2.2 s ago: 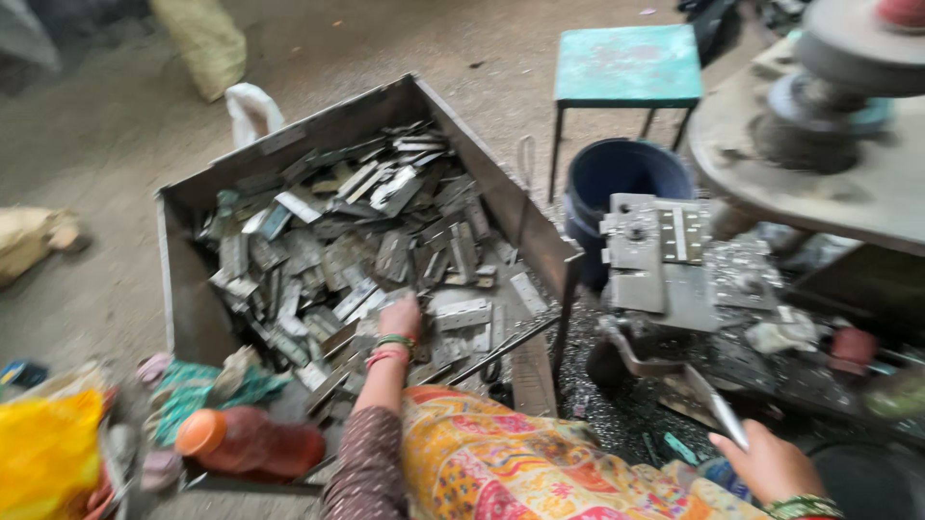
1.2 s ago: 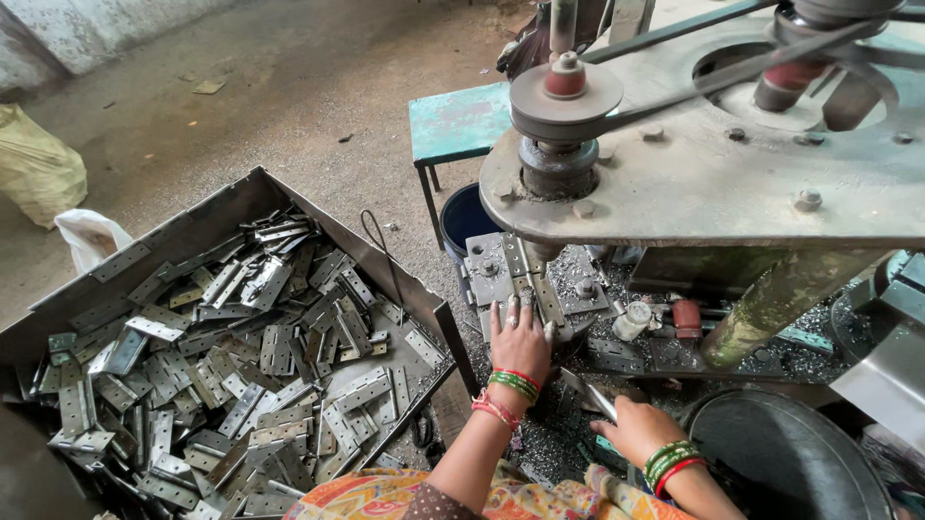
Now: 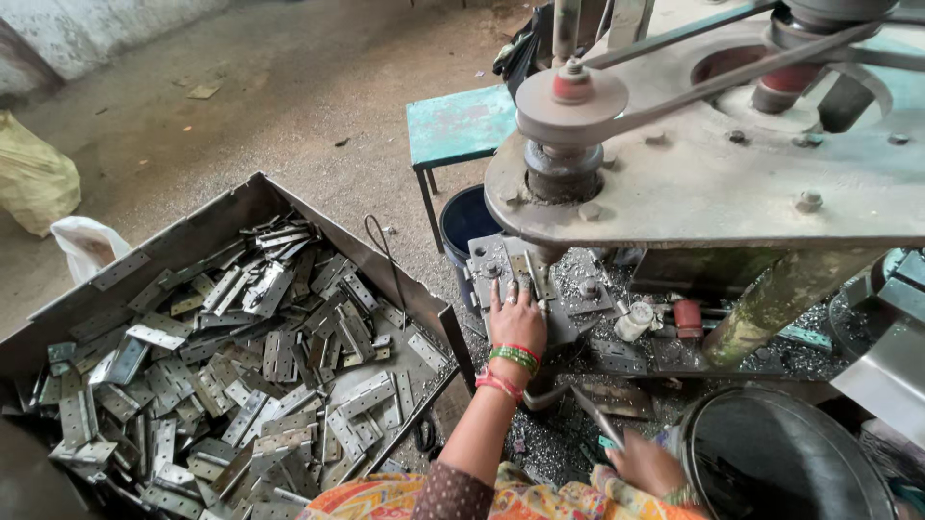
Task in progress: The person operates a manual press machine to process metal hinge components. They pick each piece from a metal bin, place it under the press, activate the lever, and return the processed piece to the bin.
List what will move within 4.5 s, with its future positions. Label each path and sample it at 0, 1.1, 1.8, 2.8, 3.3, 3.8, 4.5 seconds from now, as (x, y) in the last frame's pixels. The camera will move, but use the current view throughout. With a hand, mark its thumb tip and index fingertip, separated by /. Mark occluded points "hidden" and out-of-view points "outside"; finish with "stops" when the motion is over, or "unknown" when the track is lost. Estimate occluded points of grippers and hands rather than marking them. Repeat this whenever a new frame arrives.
metal press lever: (597, 417) (597, 405) (596, 401) (597, 420) (595, 417) (598, 413) (623, 387)
steel hinge: (530, 276) (558, 346) (528, 314) (541, 292) (532, 277) (526, 260) (527, 260)
left hand: (539, 307)/(530, 305) (555, 367)/(548, 353) (542, 341)/(507, 324) (550, 317)/(538, 308) (540, 307)/(532, 303) (544, 297)/(532, 296) (296, 422)/(255, 412)
right hand: (605, 443)/(624, 434) (592, 421)/(621, 420) (594, 426)/(623, 425) (604, 448)/(623, 440) (604, 446)/(623, 439) (608, 442)/(630, 437) (634, 424)/(662, 415)

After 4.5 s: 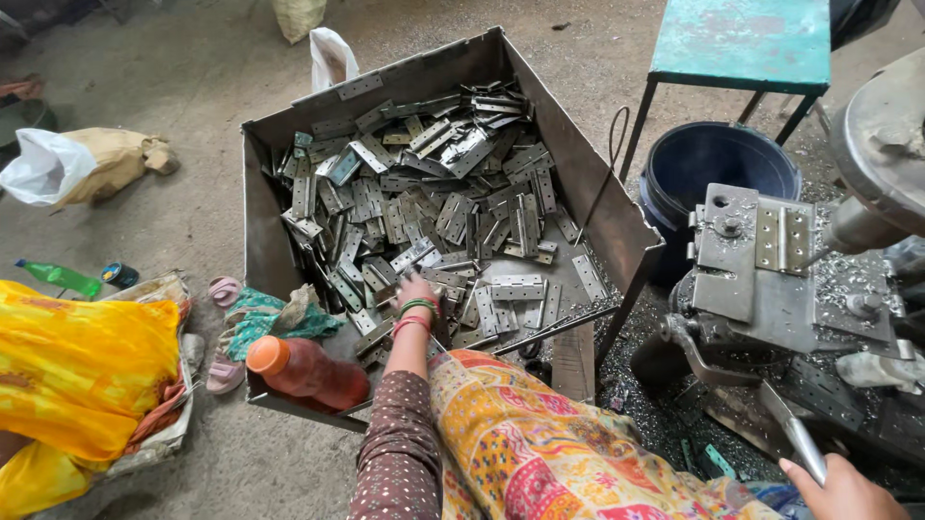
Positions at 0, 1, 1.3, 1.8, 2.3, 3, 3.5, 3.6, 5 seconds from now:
metal press lever: (786, 420) (756, 419) (750, 422) (738, 439) (745, 439) (747, 426) (738, 436) (740, 432) (767, 417)
steel hinge: (410, 274) (675, 287) (739, 299) (744, 285) (745, 272) (743, 253) (734, 237) (734, 237) (698, 279)
left hand: (437, 287)/(409, 263) (683, 323)/(701, 313) (759, 347)/(762, 310) (762, 322)/(737, 310) (756, 305)/(742, 297) (752, 291)/(736, 291) (748, 283)/(736, 279) (743, 282)/(734, 279) (751, 327)/(735, 292)
right hand: (781, 463)/(822, 473) (749, 451)/(782, 465) (744, 453)/(780, 465) (735, 468)/(762, 476) (743, 467)/(770, 475) (742, 467)/(775, 470) (731, 465)/(755, 474) (740, 462)/(762, 466) (786, 438)/(826, 429)

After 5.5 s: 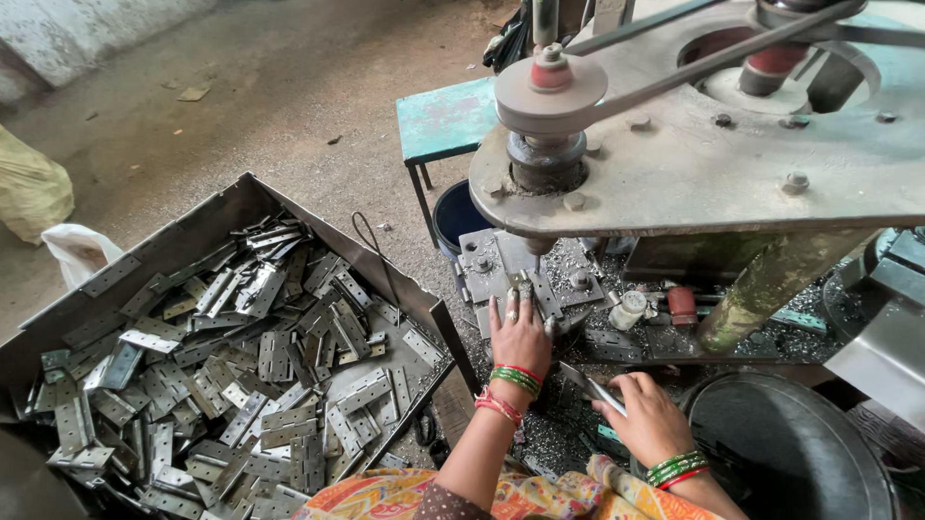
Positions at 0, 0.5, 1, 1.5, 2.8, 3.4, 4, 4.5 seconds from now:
metal press lever: (591, 387) (594, 395) (596, 399) (593, 391) (614, 375) (608, 382) (589, 387) (598, 404)
steel hinge: (533, 296) (534, 291) (528, 281) (517, 258) stops
steel hinge: hidden hidden hidden hidden (325, 395) (346, 346) (535, 302) (532, 288)
left hand: (552, 322)/(532, 300) (549, 313)/(530, 297) (536, 304)/(530, 301) (537, 302)/(526, 301) (339, 397)/(344, 386) (353, 372)/(368, 361) (549, 331)/(533, 320) (541, 322)/(532, 313)
right hand: (600, 406)/(621, 385) (606, 429)/(628, 417) (608, 427)/(631, 420) (605, 422)/(629, 414) (627, 407)/(652, 400) (619, 413)/(644, 409) (596, 421)/(623, 411) (607, 443)/(623, 435)

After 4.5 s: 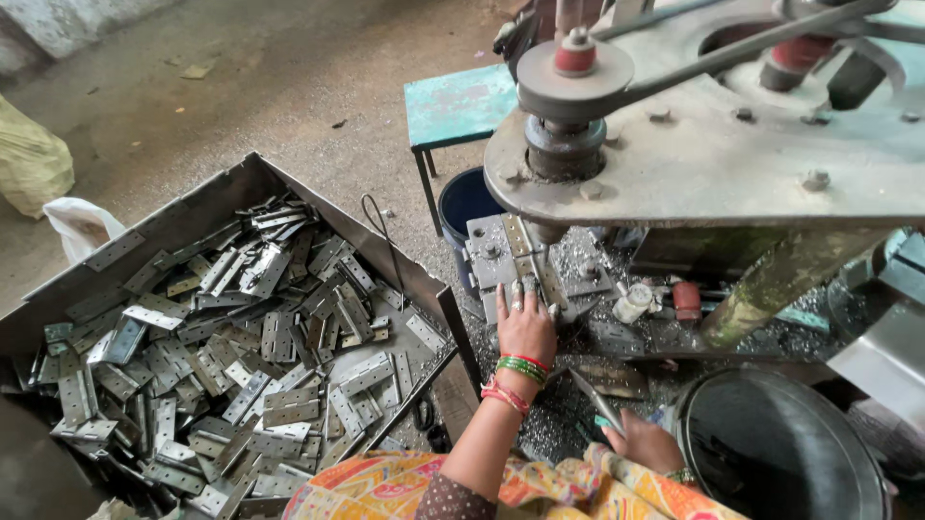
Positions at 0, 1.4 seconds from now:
steel hinge: (538, 280) (526, 251)
left hand: (545, 315)/(537, 306) (536, 283)/(530, 287)

